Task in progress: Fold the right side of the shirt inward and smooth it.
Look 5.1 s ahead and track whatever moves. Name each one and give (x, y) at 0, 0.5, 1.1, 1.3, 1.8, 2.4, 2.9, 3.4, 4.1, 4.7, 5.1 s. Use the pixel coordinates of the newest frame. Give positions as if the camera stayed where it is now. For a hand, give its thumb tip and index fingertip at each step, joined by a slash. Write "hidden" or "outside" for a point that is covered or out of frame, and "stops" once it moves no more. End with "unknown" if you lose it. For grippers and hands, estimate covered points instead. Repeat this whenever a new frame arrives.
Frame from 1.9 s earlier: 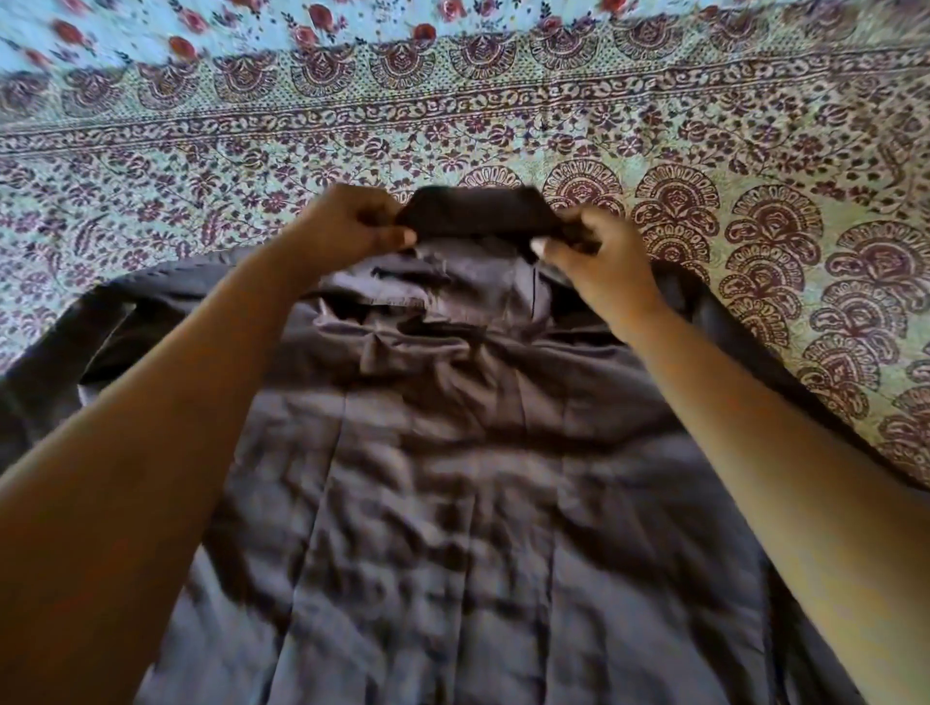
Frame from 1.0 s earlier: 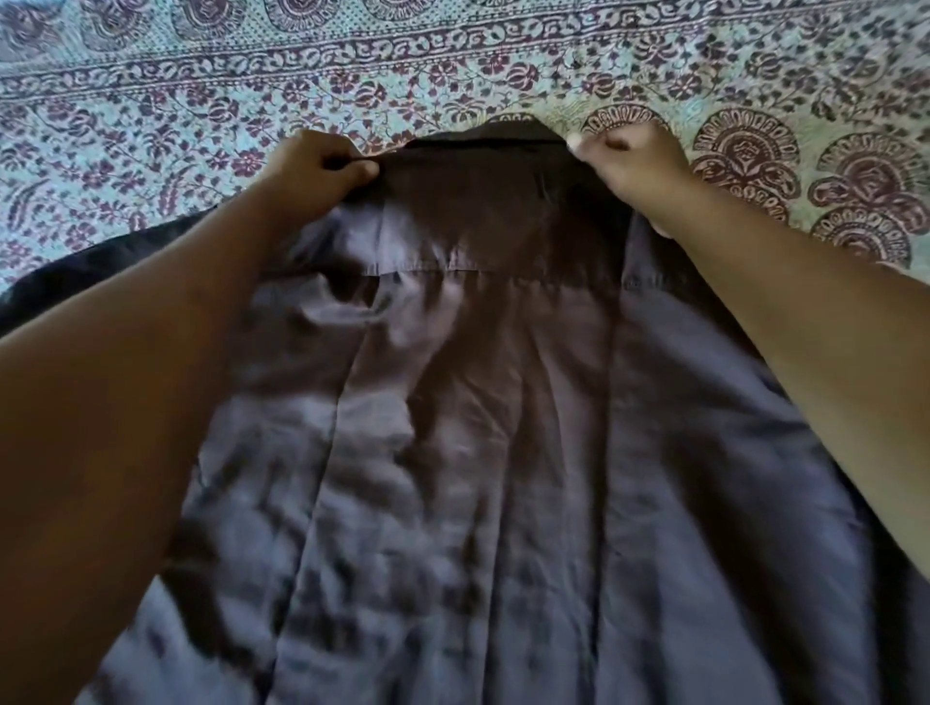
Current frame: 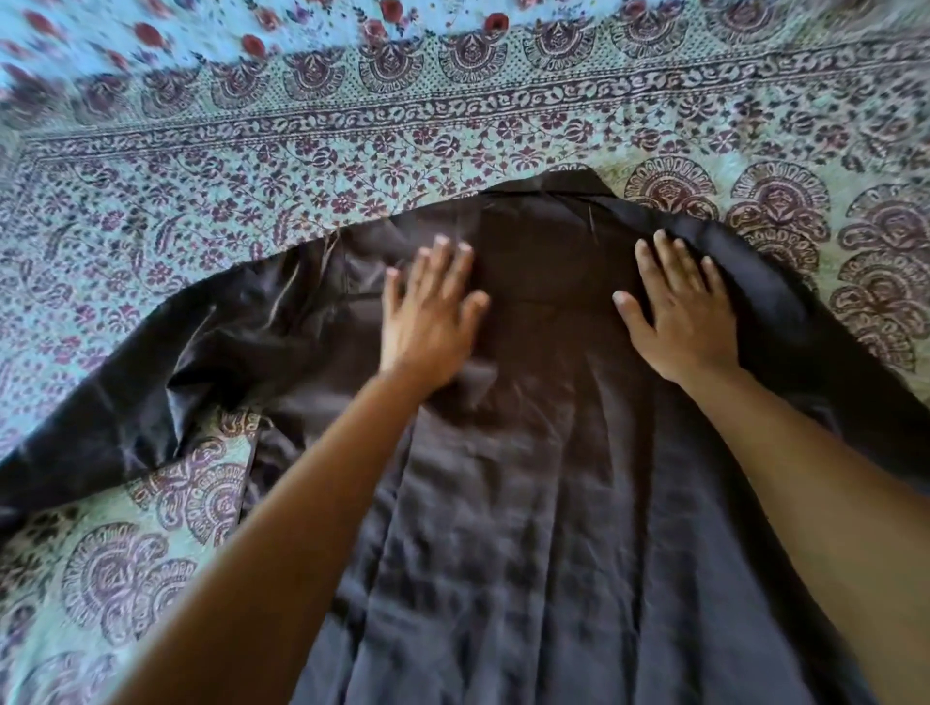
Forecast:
left hand: (479, 292)/(462, 244) (314, 299)/(289, 269) (331, 256)/(313, 223) (391, 317)/(389, 273) (341, 285)/(357, 259) (356, 297)/(353, 251) (301, 341)/(286, 297) (336, 560)/(366, 500) (326, 598)/(328, 531) outside/(402, 671) outside
right hand: (621, 293)/(644, 246) (593, 284)/(625, 237) (481, 329)/(494, 275) (480, 330)/(493, 274) (387, 414)/(383, 360) (401, 381)/(395, 351) (411, 337)/(410, 291) (392, 367)/(399, 313) (418, 599)/(441, 522) (461, 687)/(488, 602) outside/(547, 639)

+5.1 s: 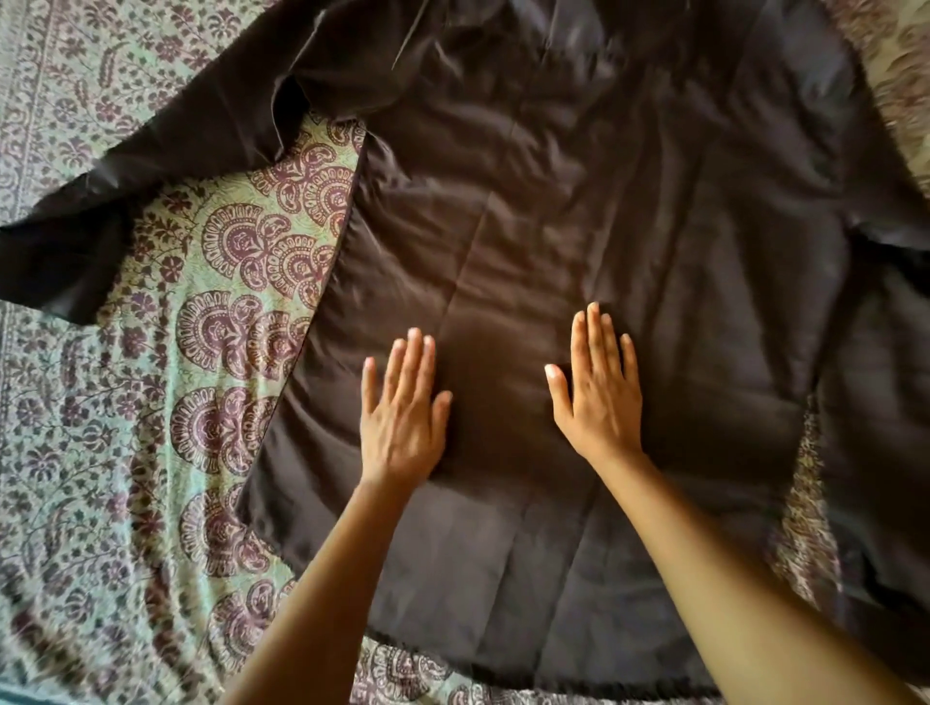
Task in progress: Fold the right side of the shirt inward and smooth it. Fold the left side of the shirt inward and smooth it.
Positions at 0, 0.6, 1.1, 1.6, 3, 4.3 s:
dark brown long-sleeved shirt: (589, 269) (589, 269) (589, 269) (561, 289) (669, 253) (644, 284)
left hand: (442, 391)/(421, 344) (386, 418)/(347, 382) (746, 406)/(729, 385) (880, 506)/(880, 491) outside (902, 134)/(897, 91)
right hand: (554, 361)/(585, 317) (730, 426)/(764, 400) outside outside outside outside

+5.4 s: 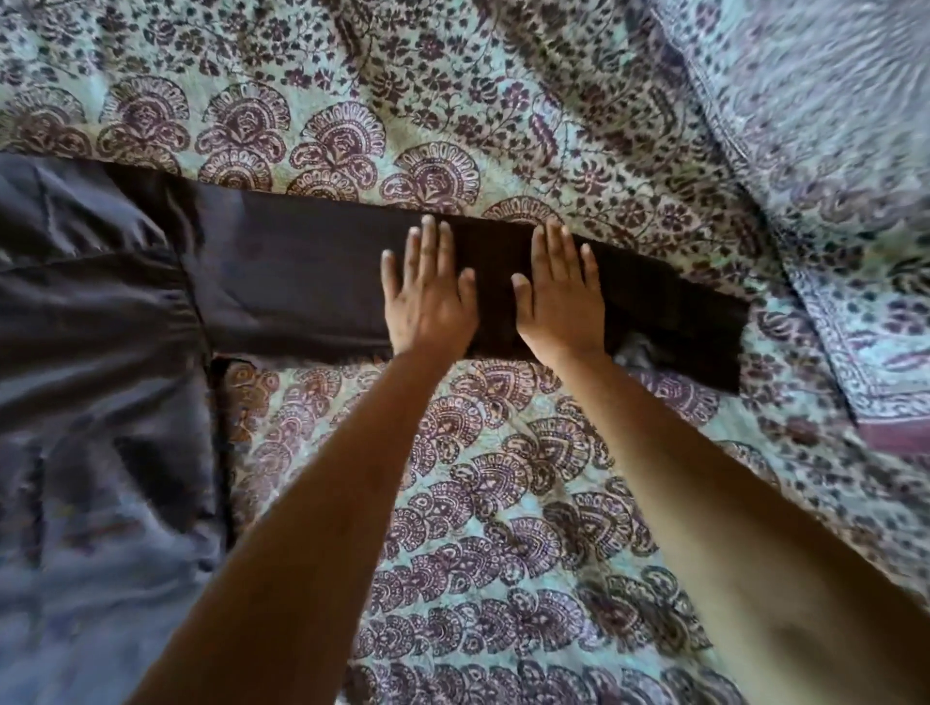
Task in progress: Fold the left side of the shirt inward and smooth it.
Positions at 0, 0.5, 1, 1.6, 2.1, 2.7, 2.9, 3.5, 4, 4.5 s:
left hand: (466, 269)/(438, 221) (507, 287)/(474, 239) (504, 285)/(473, 236) (506, 286)/(476, 236) (454, 417)/(414, 340) unknown
right hand: (522, 271)/(546, 229) (607, 302)/(608, 261) (657, 299)/(687, 257) (658, 308)/(677, 263) (654, 403)/(668, 328) unknown

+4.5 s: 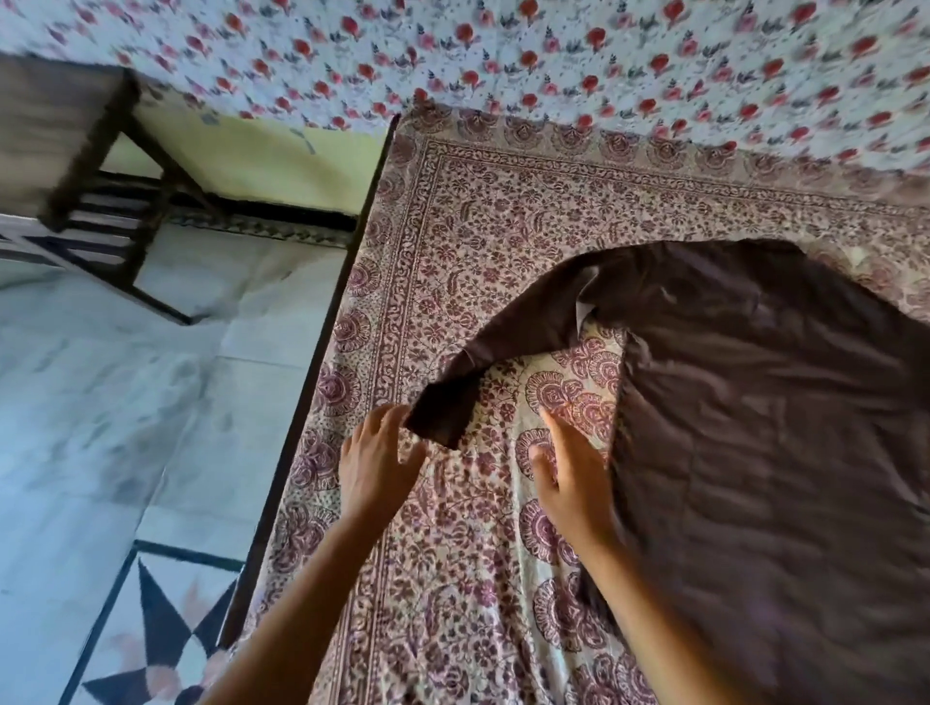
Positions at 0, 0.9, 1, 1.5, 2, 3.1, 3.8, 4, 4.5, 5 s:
dark brown long-sleeved shirt: (785, 451) (707, 425) (696, 422) (667, 405) (671, 397) (780, 458) (761, 422) stops
left hand: (424, 438)/(406, 400) (387, 412)/(393, 402) (377, 387)/(376, 385) (369, 306)/(362, 303) (348, 288)/(341, 268) (537, 306)/(533, 282) (650, 296)/(656, 273) (603, 273)/(605, 249) (554, 249)/(539, 242) (566, 241)/(547, 228)
right hand: (533, 445)/(540, 409) (438, 367)/(441, 372) (436, 373)/(436, 367) (422, 320)/(417, 315) (459, 297)/(458, 310) (629, 346)/(634, 339) (652, 319)/(676, 304) (651, 320)/(674, 303) (618, 303)/(637, 287) (618, 305)/(637, 289)

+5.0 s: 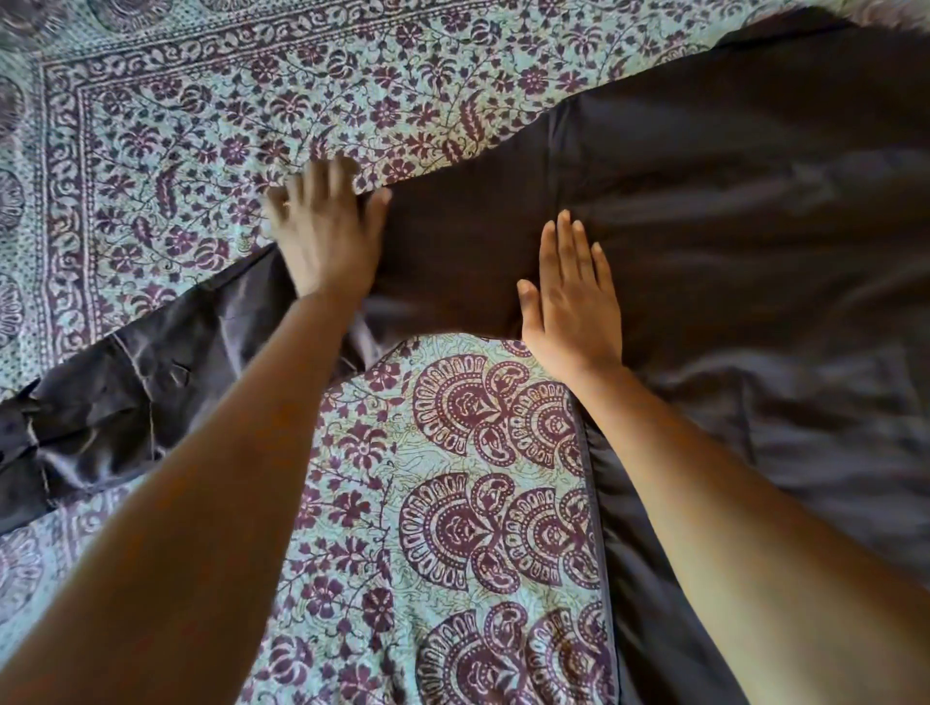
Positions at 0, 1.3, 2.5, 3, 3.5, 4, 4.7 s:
left hand: (378, 185)/(337, 169) (114, 379)/(61, 349) (49, 423)/(12, 397) (30, 443)/outside (103, 546)/(48, 483) unknown
right hand: (528, 279)/(554, 226) (364, 310)/(380, 248) (253, 370)/(264, 308) (249, 369)/(263, 304) (265, 462)/(294, 379) unknown

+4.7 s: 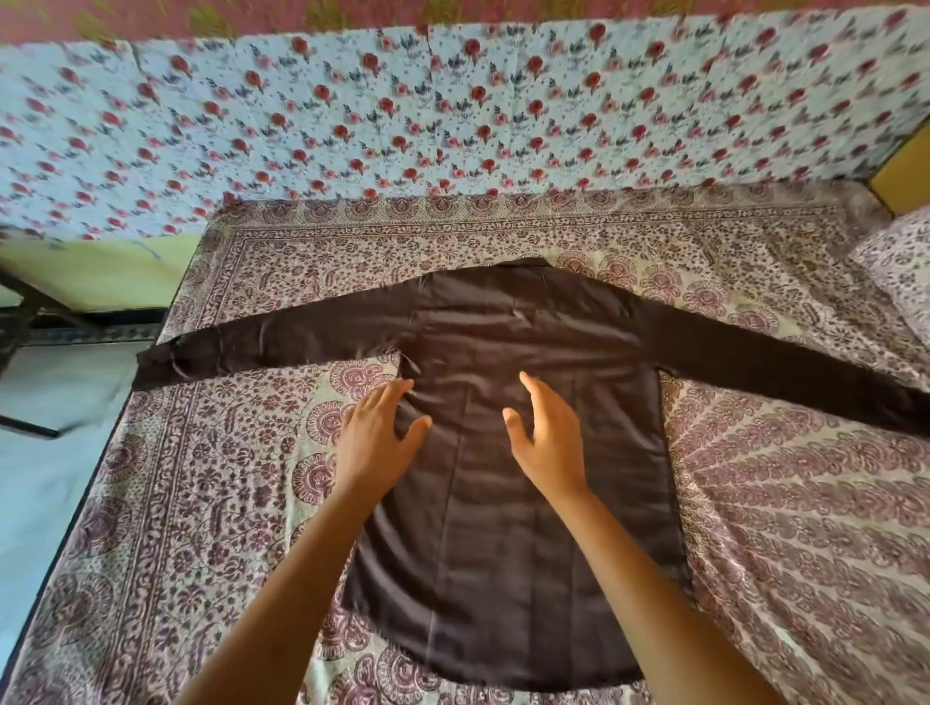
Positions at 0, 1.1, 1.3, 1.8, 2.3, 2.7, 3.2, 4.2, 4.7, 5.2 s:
dark brown long-sleeved shirt: (526, 436) (510, 413) (511, 409) (510, 400) (512, 391) (512, 391) (524, 407) (569, 428) (570, 433) (571, 436)
left hand: (426, 416)/(411, 380) (482, 260)/(472, 269) (489, 259)/(483, 265) (479, 260)/(474, 264) (457, 301)/(456, 285) (418, 323)/(414, 321) (379, 470)/(358, 468) (474, 627)/(485, 591) (421, 652)/(423, 640) (431, 583)/(439, 575)
right hand: (507, 410)/(520, 378) (553, 273)/(559, 264) (560, 267)/(561, 266) (559, 272)/(562, 265) (499, 293)/(504, 274) (476, 310)/(481, 300) (386, 384)/(392, 363) (507, 404)/(519, 365) (508, 415)/(509, 393) (509, 420)/(510, 395)

